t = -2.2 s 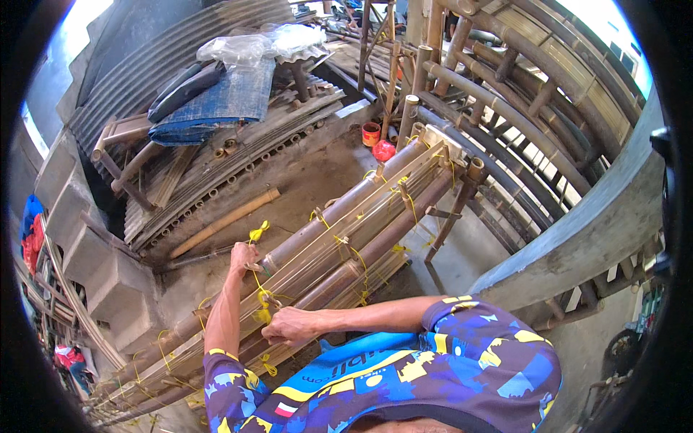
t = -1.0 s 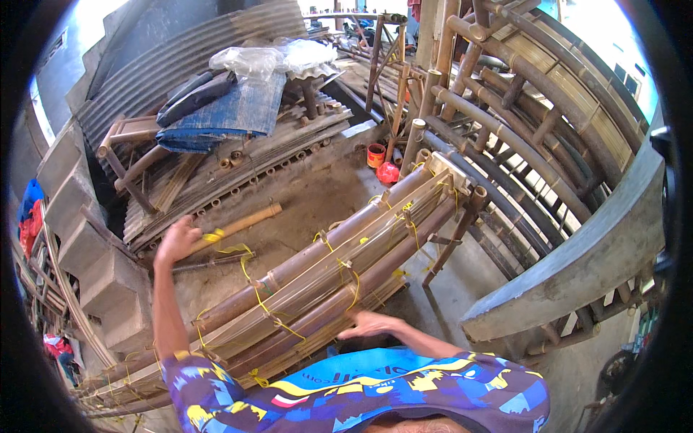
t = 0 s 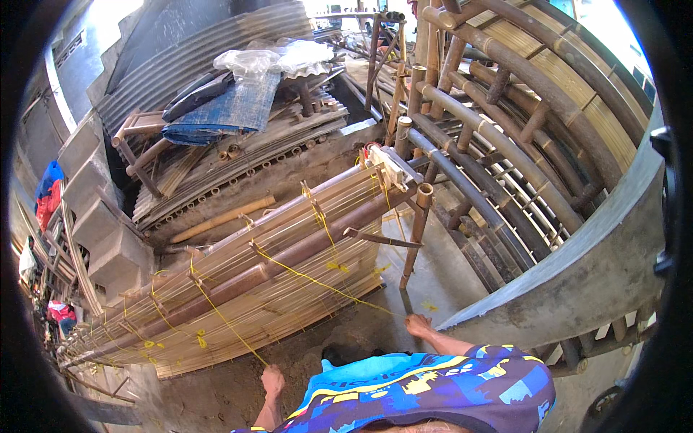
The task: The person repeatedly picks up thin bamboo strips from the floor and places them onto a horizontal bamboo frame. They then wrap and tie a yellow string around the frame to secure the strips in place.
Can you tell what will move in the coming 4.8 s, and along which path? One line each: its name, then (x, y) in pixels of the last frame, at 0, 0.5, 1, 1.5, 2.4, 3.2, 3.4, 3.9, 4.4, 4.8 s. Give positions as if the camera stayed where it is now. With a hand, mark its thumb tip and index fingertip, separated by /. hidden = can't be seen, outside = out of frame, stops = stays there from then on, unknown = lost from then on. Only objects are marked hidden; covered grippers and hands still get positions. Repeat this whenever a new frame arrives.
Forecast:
yellow string with bundled ends: (222, 316) (242, 313) (233, 321) (197, 276) stops
yellow string with bundled ends: (319, 284) (288, 274) (265, 259) (265, 259) (235, 230) (258, 248) (261, 245) (245, 234) (248, 229) (248, 229)
yellow string with bundled ends: (322, 220) (322, 220) (322, 220) (322, 220) (322, 220) (322, 220) (322, 220) (322, 220) (322, 220) (332, 204)
left hand: (274, 365)/(275, 369) (318, 350)/(323, 351) (308, 370)/(312, 371) (282, 322)/(280, 324) (260, 240)/(260, 246) (246, 213)/(254, 221) (261, 204)/(263, 215) (138, 156)/(143, 154) (301, 210)/(299, 208) (326, 214)/(325, 216)
right hand: (405, 324)/(406, 324) (344, 332)/(340, 322) (339, 352)/(336, 347) (286, 278)/(292, 256) (176, 184)/(185, 187) (259, 297)/(264, 297) (276, 296)/(277, 293) (356, 280)/(346, 271) (337, 224)/(348, 221) (330, 159)/(328, 181)

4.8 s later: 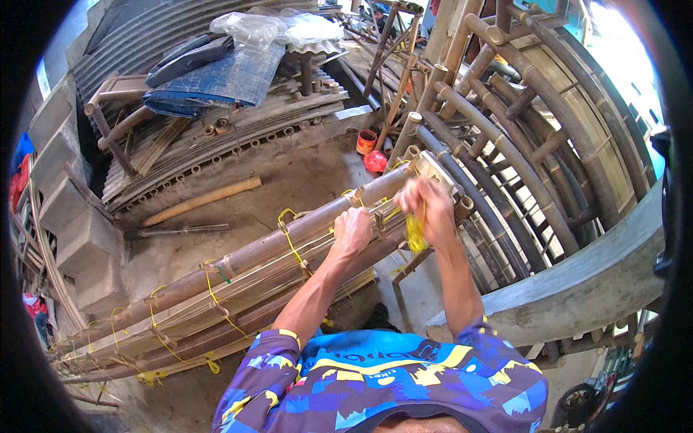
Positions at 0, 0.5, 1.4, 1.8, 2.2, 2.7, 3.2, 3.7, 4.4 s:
yellow string with bundled ends: (409, 225) (322, 206) (372, 219) (377, 222) (378, 218) (387, 260) (387, 260) hidden hidden
yellow string with bundled ends: (432, 194) (432, 194) (432, 194) (432, 194) (432, 194) (432, 194) (434, 186) (350, 161) (413, 182)
left hand: (365, 222)/(362, 223) (370, 215)/(360, 224) (352, 175)/(348, 176) (351, 172)/(334, 170) (363, 168)/(346, 168) (402, 195)/(392, 188) (409, 194)/(406, 191) (420, 177)/(408, 188) (384, 135)/(386, 142)
right hand: (414, 175)/(407, 199) (339, 170)/(346, 169) (378, 266)/(377, 263) (388, 286)/(388, 283) (380, 281)/(381, 279) (407, 254)/(411, 246) (440, 200)/(442, 207) (387, 125)/(388, 122) (426, 232)/(425, 230)

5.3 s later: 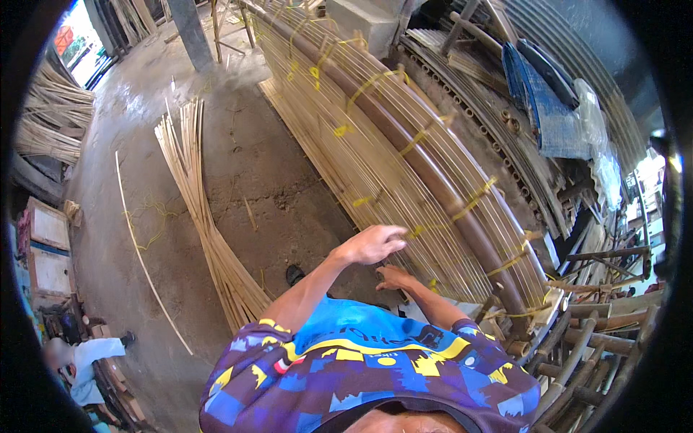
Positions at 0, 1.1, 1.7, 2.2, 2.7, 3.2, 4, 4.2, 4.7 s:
thin bamboo strip: hidden (216, 223) (202, 200) (154, 94) (278, 61) (358, 66) (436, 173) (419, 157) (420, 155)
yellow string with bundled ends: (498, 191) (498, 191) (498, 191) (498, 191) (498, 191) (498, 191) (498, 191) (498, 191) (456, 152)
left hand: (404, 246)/(404, 233) (221, 234)/(220, 235) (205, 215)/(205, 218) (158, 100)/(160, 101) (265, 35)/(269, 36) (334, 40)/(339, 41) (444, 179)/(444, 173) (444, 184)/(445, 182) (460, 188)/(452, 185)
right hand: (381, 287)/(381, 273) (333, 105)/(344, 88) (335, 111)/(346, 88) (340, 121)/(351, 95) (364, 228)/(366, 228) (465, 191)/(474, 194) (471, 216)/(479, 225) (457, 211)/(462, 222) (477, 143)/(478, 145)

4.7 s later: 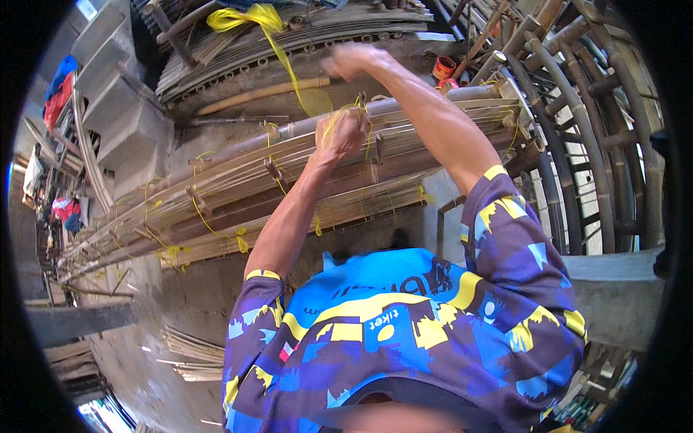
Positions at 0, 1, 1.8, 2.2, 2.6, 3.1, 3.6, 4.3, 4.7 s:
thin bamboo strip: (298, 146) (323, 137) (257, 161) (255, 144) (233, 144) (230, 151) (303, 133) (347, 119) (369, 117)
yellow string with bundled ends: (319, 103) (379, 141) (432, 115) stops
yellow string with bundled ends: (383, 129) (383, 129) (383, 129) (383, 129) (383, 129) (383, 129) (405, 100) (430, 68) (491, 102)
left hand: (371, 118)/(359, 124) (334, 69)/(337, 76) (344, 126)/(335, 129) (352, 125)/(346, 120) (355, 123)/(347, 116) (358, 117)/(348, 113) (427, 82)/(420, 73) (452, 100)/(440, 107) (466, 81)/(453, 87)
right hand: (318, 65)/(321, 64) (562, 203)/(564, 207) (447, 134)/(450, 120) (418, 104)/(422, 97) (419, 104)/(421, 95) (418, 97)/(421, 91) (489, 108)/(491, 105) (408, 21)/(417, 23) (461, 139)/(457, 135)

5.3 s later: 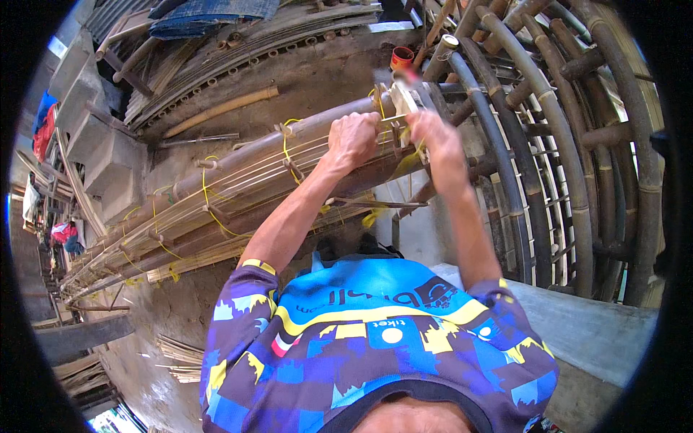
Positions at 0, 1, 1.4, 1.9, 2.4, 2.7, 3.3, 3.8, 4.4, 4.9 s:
yellow string with bundled ends: (208, 206) (208, 206) (208, 206) (166, 242) (175, 180) (129, 231) (127, 242) stops
yellow string with bundled ends: (406, 146) (398, 132) (388, 114) (359, 145) stops
yellow string with bundled ends: (158, 236) (158, 236) (158, 236) (158, 236) (158, 236) (158, 236) (198, 224) (149, 194) (157, 192) (172, 222)
left hand: (380, 125)/(375, 123) (378, 60)/(376, 73) (308, 37)/(307, 48) (167, 219)/(167, 212) (173, 200)/(178, 203) (168, 193)/(171, 199) (123, 171)/(130, 176) (139, 232)/(143, 229) (138, 222)/(143, 226) (155, 180)/(157, 178)
right hand: (421, 115)/(413, 132) (403, 203)/(396, 202) (417, 230)/(408, 224) (194, 274)/(199, 261) (156, 147)/(165, 141) (167, 257)/(170, 254) (167, 285)/(168, 263) (74, 209)/(86, 204) (113, 194)/(119, 201) (145, 278)/(146, 272)

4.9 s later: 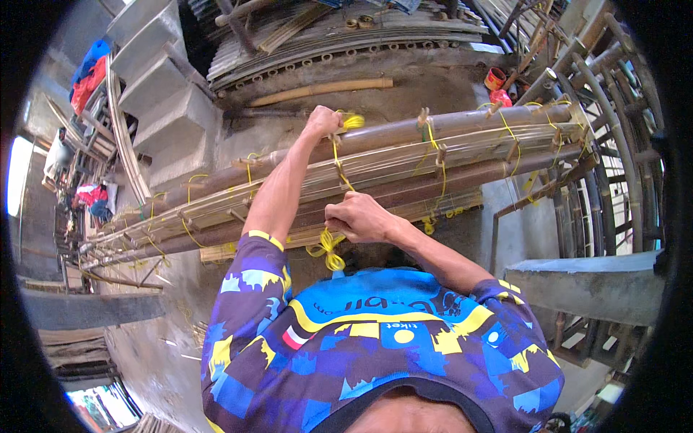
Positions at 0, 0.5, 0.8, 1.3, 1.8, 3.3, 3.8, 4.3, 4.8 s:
yellow string with bundled ends: (439, 157) (449, 146) (428, 150) (332, 173) stops
yellow string with bundled ends: (341, 173) (354, 167) (362, 164) (362, 164) hidden hidden hidden hidden hidden
yellow string with bundled ends: (250, 184) (411, 188) (386, 221) (268, 238) (266, 207) (251, 163) (244, 197) (288, 196) (334, 186)
left hand: (343, 118)/(338, 118) (422, 98)/(428, 110) (413, 103)/(414, 111) (306, 82)/(304, 80) (270, 195)/(260, 196) (270, 178)/(275, 166) (259, 176)/(261, 182) (280, 144)/(285, 149) (276, 126)/(276, 131)
right hand: (332, 228)/(337, 221) (499, 202)/(500, 198) (458, 246)/(461, 242) (444, 219)/(445, 210) (253, 196)/(262, 211) (276, 144)/(286, 146) (209, 205)/(215, 209) (268, 271)/(272, 256) (283, 283)/(288, 271)

